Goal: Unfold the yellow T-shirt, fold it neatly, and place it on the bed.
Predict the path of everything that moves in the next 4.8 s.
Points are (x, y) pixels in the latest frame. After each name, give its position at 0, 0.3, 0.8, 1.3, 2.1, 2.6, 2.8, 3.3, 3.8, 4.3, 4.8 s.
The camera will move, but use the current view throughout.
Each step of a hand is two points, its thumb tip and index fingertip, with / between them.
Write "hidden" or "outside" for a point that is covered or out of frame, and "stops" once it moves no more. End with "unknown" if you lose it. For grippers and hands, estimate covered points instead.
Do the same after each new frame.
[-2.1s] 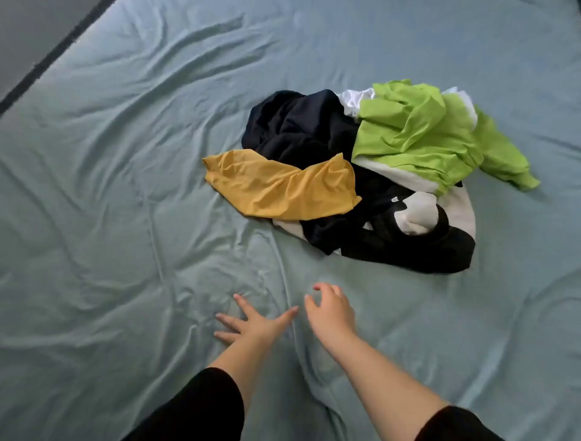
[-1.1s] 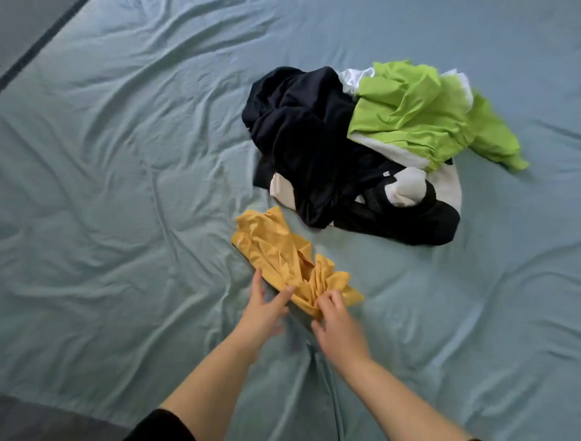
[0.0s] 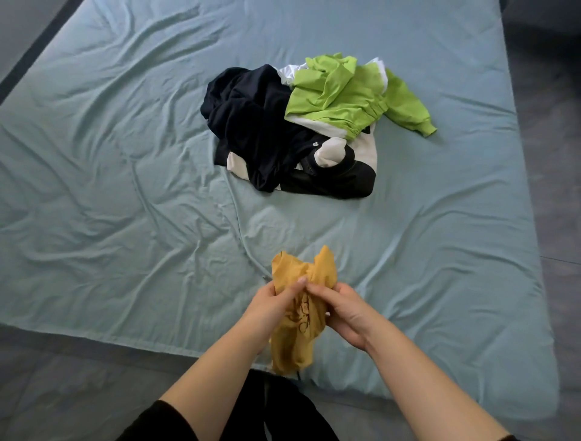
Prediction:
yellow T-shirt: (300, 314) (316, 293) (304, 301) (302, 301) (295, 275) (289, 252) (291, 256) (290, 256) (291, 272) (292, 287) (291, 289)
left hand: (307, 277)/(307, 281) (298, 275)/(292, 264) (292, 283)/(288, 277) (296, 291)/(292, 279) (251, 233)/(249, 233) (253, 228)/(227, 207) (265, 279)/(250, 282) (259, 290)/(259, 295) (242, 318)/(239, 324) (217, 354)/(214, 351) (221, 344)/(219, 339)
right hand: (303, 288)/(297, 286) (350, 296)/(350, 285) (344, 309)/(338, 286) (336, 297)/(344, 295) (345, 246)/(346, 247) (329, 233)/(343, 217) (316, 285)/(331, 283) (325, 305)/(329, 305) (334, 331)/(334, 332) (356, 360)/(356, 361) (311, 351)/(316, 315)

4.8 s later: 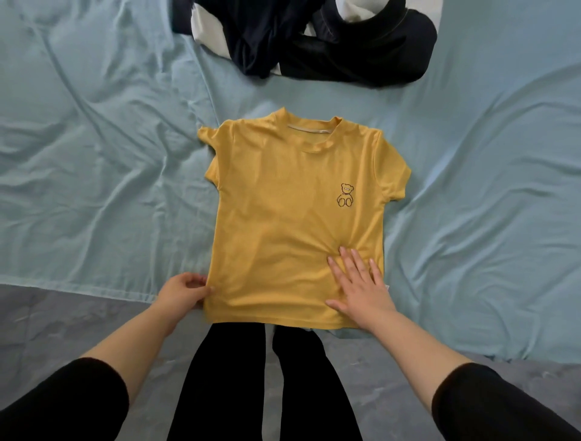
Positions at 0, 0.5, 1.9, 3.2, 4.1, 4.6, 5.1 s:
yellow T-shirt: (300, 221) (305, 209) (290, 218) (302, 233) (301, 217) (302, 216) (302, 201)
left hand: (211, 290)/(210, 284) (224, 159)/(220, 160) (282, 197)/(263, 143) (350, 224)/(351, 165) (299, 314)/(290, 300) (283, 307)/(282, 299) (281, 260)/(273, 257)
right hand: (326, 296)/(333, 254) (243, 190)/(251, 156) (324, 189)/(326, 175) (399, 177)/(419, 155) (312, 319)/(320, 312) (321, 326)/(321, 319) (327, 264)/(326, 265)

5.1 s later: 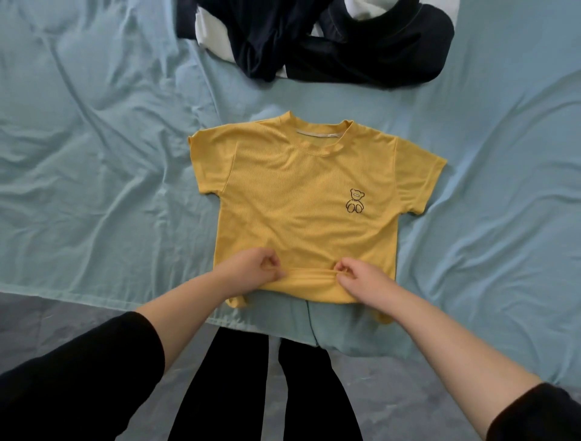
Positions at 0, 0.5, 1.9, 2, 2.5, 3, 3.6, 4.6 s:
yellow T-shirt: (309, 209) (312, 192) (313, 179) (313, 179) (308, 173) (338, 145) (330, 190) (315, 173)
left hand: (286, 271)/(277, 268) (251, 161)/(248, 162) (290, 221)/(292, 177) (286, 228)/(288, 176) (397, 174)/(403, 161) (440, 175)/(405, 151) (397, 151)/(397, 147) (339, 193)/(336, 151)
right hand: (335, 276)/(334, 277) (368, 170)/(371, 176) (352, 220)/(357, 192) (364, 226)/(368, 199) (405, 197)/(417, 205) (405, 192)/(408, 206) (404, 214)/(405, 212) (352, 212)/(355, 188)

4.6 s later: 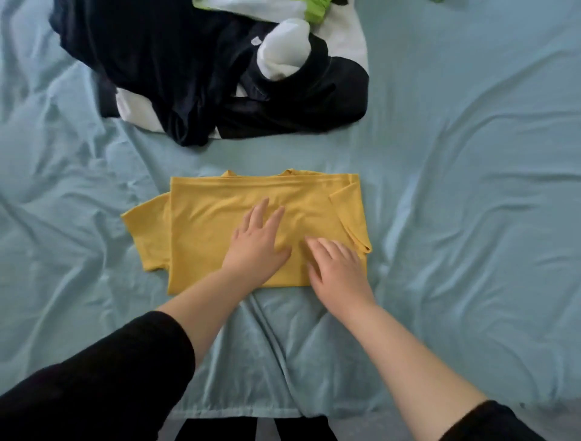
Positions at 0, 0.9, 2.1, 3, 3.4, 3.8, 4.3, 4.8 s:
yellow T-shirt: (263, 229) (246, 227) (247, 223) (296, 222) (316, 222) (322, 225) stops
left hand: (292, 245)/(281, 202) (161, 226)/(158, 218) (185, 247)/(173, 252) (331, 258)/(328, 246) (367, 249)/(354, 242) (312, 221)/(302, 182) (309, 291)/(304, 221) (286, 208)/(280, 222)
right hand: (308, 263)/(307, 236) (189, 212)/(180, 216) (173, 206)/(190, 206) (334, 197)/(331, 190) (357, 194)/(356, 190) (331, 205)/(333, 178) (340, 263)/(344, 225) (355, 213)/(363, 231)

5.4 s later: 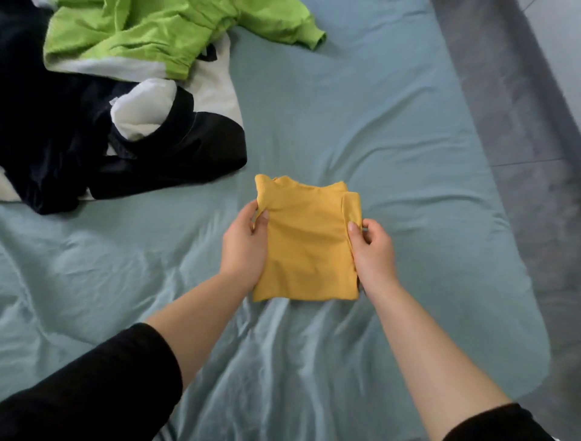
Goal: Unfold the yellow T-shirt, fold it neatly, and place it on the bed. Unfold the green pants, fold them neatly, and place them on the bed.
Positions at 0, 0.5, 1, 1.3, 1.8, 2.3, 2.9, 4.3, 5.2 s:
yellow T-shirt: (307, 241) (317, 201) (328, 201) stops
green pants with white stripes: (150, 32) (150, 32) (150, 32) (150, 32) (150, 32) (119, 13) (147, 116) outside outside
black and cream jacket: (168, 136) (168, 136) (168, 136) (168, 136) (177, 138) (194, 63) stops
left hand: (264, 209)/(266, 201) (292, 239)/(292, 207) (177, 260)/(128, 217) (164, 265)/(120, 213) (158, 266)/(120, 214) (161, 262)/(123, 214) (148, 298)/(118, 233) unknown
right hand: (350, 221)/(349, 226) (350, 232)/(351, 212) (249, 227)/(244, 205) (144, 140)/(136, 100) (168, 173)/(172, 182) (128, 95)/(128, 104) (133, 239)/(120, 257) unknown

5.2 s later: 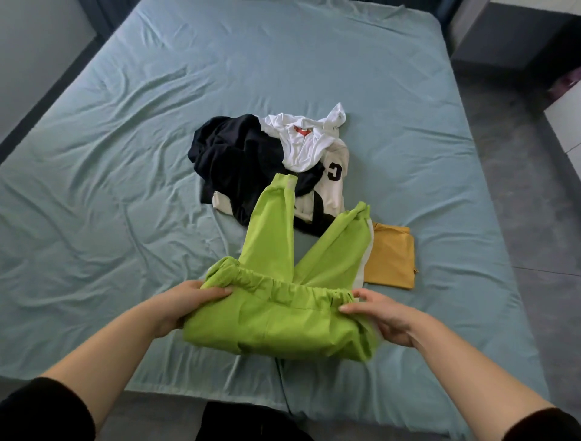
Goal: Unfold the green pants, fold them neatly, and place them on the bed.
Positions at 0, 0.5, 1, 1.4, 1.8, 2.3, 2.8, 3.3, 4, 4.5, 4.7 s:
green pants with white stripes: (295, 291) (296, 273) (301, 240) (307, 241) (297, 234) (288, 235) (292, 242) (282, 250) (276, 259) (273, 265) (271, 265)
left hand: (236, 294)/(231, 293) (258, 221)/(251, 232) (245, 236)/(247, 223) (247, 279)/(248, 271) (245, 261)/(239, 271) (250, 247)/(245, 246) (226, 283)/(221, 281) (231, 296)/(224, 299) (209, 325)/(210, 317) (177, 340)/(182, 343) (180, 331)/(182, 335)
right hand: (338, 314)/(336, 304) (338, 232)/(345, 243) (317, 242)/(312, 240) (266, 304)/(266, 303) (291, 284)/(284, 276) (267, 268)/(264, 261) (271, 287)/(266, 291) (239, 322)/(232, 317) (229, 350)/(231, 346) (245, 366)/(244, 362) (239, 355)/(238, 363)

